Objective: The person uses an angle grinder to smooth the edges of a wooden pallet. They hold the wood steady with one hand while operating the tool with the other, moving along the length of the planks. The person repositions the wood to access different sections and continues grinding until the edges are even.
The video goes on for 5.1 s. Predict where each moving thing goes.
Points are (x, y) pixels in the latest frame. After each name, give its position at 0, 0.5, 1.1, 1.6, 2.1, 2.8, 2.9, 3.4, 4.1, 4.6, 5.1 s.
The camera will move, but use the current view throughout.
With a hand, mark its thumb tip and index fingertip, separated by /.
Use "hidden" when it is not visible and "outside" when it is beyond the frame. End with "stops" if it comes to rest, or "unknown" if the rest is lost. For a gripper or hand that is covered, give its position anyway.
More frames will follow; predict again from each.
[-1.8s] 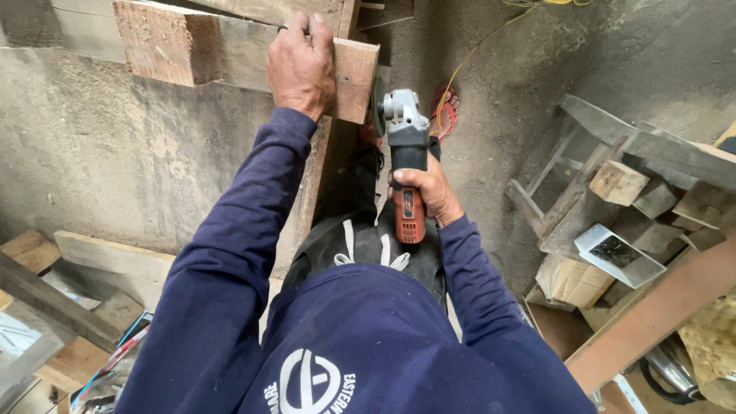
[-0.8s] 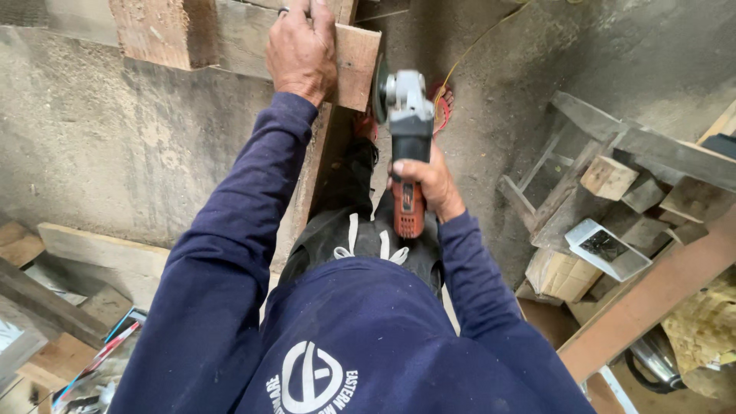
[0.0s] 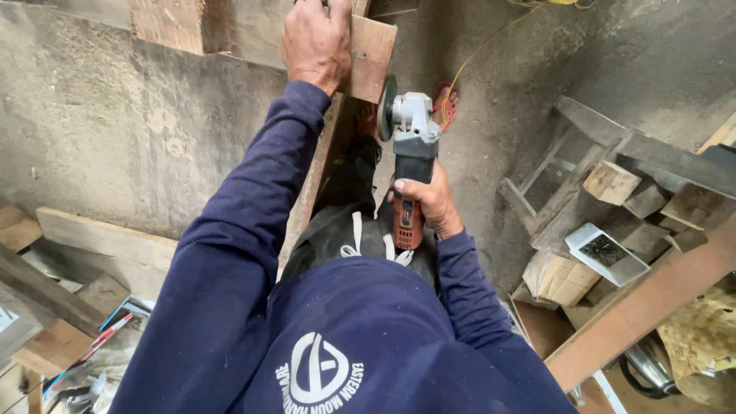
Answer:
angle grinder: (413, 163) (411, 157) (411, 156) (418, 144) (411, 151) (416, 138) (419, 133) (420, 129) (419, 158) (419, 145) (426, 123)
right hand: (400, 182)/(402, 164) (397, 175)/(402, 156) (398, 174)/(403, 155) (404, 158)/(410, 137) (399, 167)/(404, 146) (405, 157)/(407, 139) (407, 148)/(411, 130) (408, 150)/(409, 136) (413, 172)/(410, 147) (414, 154)/(411, 135) (416, 150)/(410, 136)

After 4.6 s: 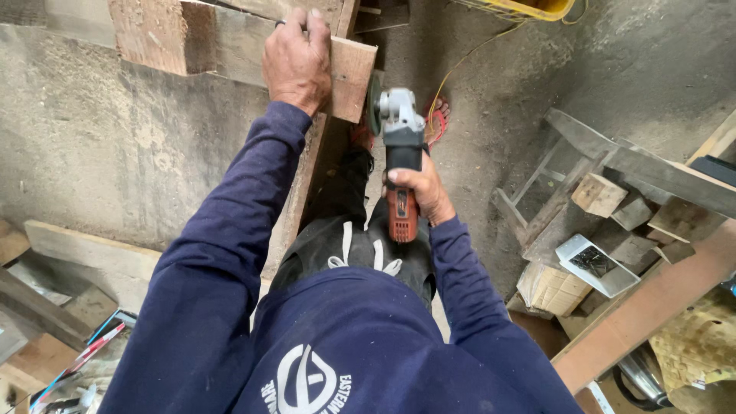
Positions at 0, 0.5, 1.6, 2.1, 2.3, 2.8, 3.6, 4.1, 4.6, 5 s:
angle grinder: (403, 158) (409, 137) (395, 163) (394, 170) (392, 167) (392, 174) (395, 168) (401, 148) (400, 161) (400, 172)
right hand: (396, 167)/(395, 148) (398, 164)/(394, 149) (386, 179)/(388, 160) (379, 185)/(383, 165) (378, 179)/(383, 159) (380, 189)/(384, 166) (384, 183)/(385, 161) (388, 165)/(392, 144) (387, 180)/(389, 163) (387, 189)/(388, 171)

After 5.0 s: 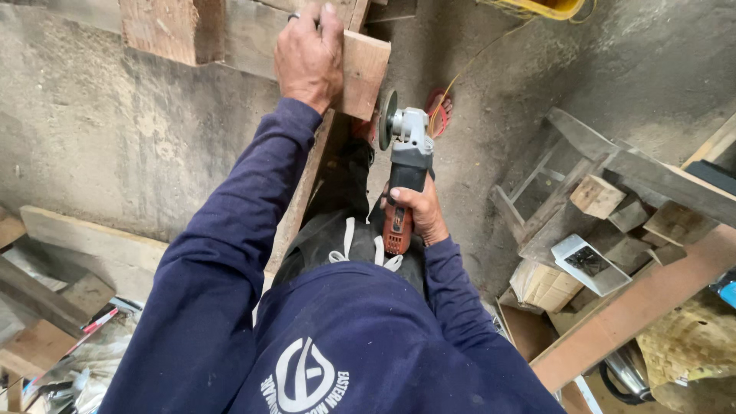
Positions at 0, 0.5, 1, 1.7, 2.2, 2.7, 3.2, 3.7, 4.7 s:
angle grinder: (407, 175) (403, 163) (417, 136) (507, 118) (362, 146) (278, 112) (364, 87) (448, 107) (439, 153)
wooden pallet plank with blocks: (221, 31) (221, 30) (229, 26) (284, 74) (164, 207) (109, 134) (93, 127) (160, 108) (175, 83)
left hand: (328, 8)/(324, 29) (329, 4)/(323, 19) (324, 3)/(324, 27) (389, 100)/(306, 56) (259, 253)/(195, 238) (174, 152)/(110, 162) (159, 157)/(76, 86) (264, 169)/(227, 76) (296, 77)/(295, 28)
right hand: (395, 192)/(395, 173) (391, 180)/(392, 160) (408, 155)/(405, 138) (495, 139)/(490, 115) (365, 171)/(360, 141) (276, 139)/(282, 111) (352, 103)/(362, 91) (438, 118)/(441, 109) (434, 173)/(428, 143)

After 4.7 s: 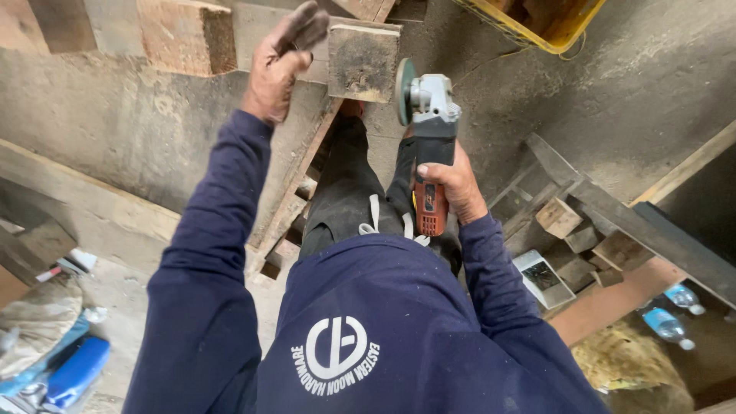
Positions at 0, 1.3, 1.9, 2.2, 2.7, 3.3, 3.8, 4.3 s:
wooden pallet plank with blocks: (190, 37) (204, 54) stops
left hand: (310, 54)/(317, 7) (349, 48)/(346, 59) stops
right hand: (426, 166)/(423, 139) (418, 165)/(416, 148) (420, 155)/(417, 142) (418, 161)/(415, 146) stops

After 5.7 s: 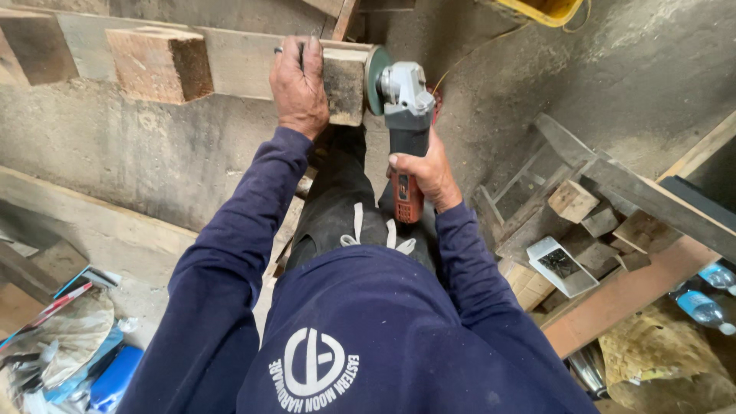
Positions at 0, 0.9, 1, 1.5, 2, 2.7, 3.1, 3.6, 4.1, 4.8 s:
angle grinder: (407, 138) (402, 158) (403, 162) (400, 166) (400, 167) (406, 149) (405, 142) (408, 130) stops
right hand: (395, 156)/(402, 125) (390, 179)/(397, 144) (389, 181)/(397, 146) (387, 188)/(394, 152) (387, 185)/(394, 154) (394, 165)/(401, 134) (393, 160)/(402, 130) (397, 148)/(405, 115) (396, 149)/(403, 116) (395, 142)/(402, 115)

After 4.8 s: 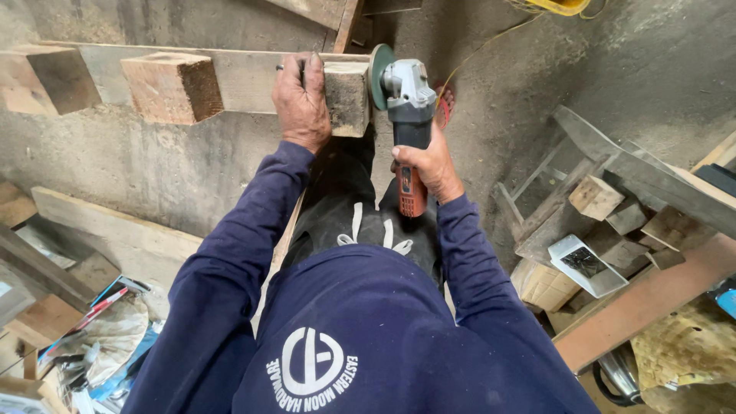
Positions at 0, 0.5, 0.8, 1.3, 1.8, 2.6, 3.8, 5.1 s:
angle grinder: (411, 132) (410, 153) (408, 160) (413, 156) (404, 177) (412, 146) (406, 171) (386, 182)
wooden pallet plank with blocks: (175, 83) (175, 85) (178, 87) (173, 85) (170, 86) (174, 82) (175, 84) (157, 94)
left hand: (313, 59)/(316, 69) (313, 58)/(316, 67) (313, 59)/(316, 67) (311, 57)/(312, 69) (313, 59)/(317, 70) (313, 57)/(316, 64) (311, 65)/(316, 72) (415, 215)/(418, 195)
right hand: (398, 150)/(405, 122) (396, 172)/(405, 142) (395, 178)/(403, 147) (400, 173)/(407, 145) (393, 196)/(397, 164) (399, 160)/(406, 128) (396, 186)/(401, 161) (385, 252)/(411, 178)

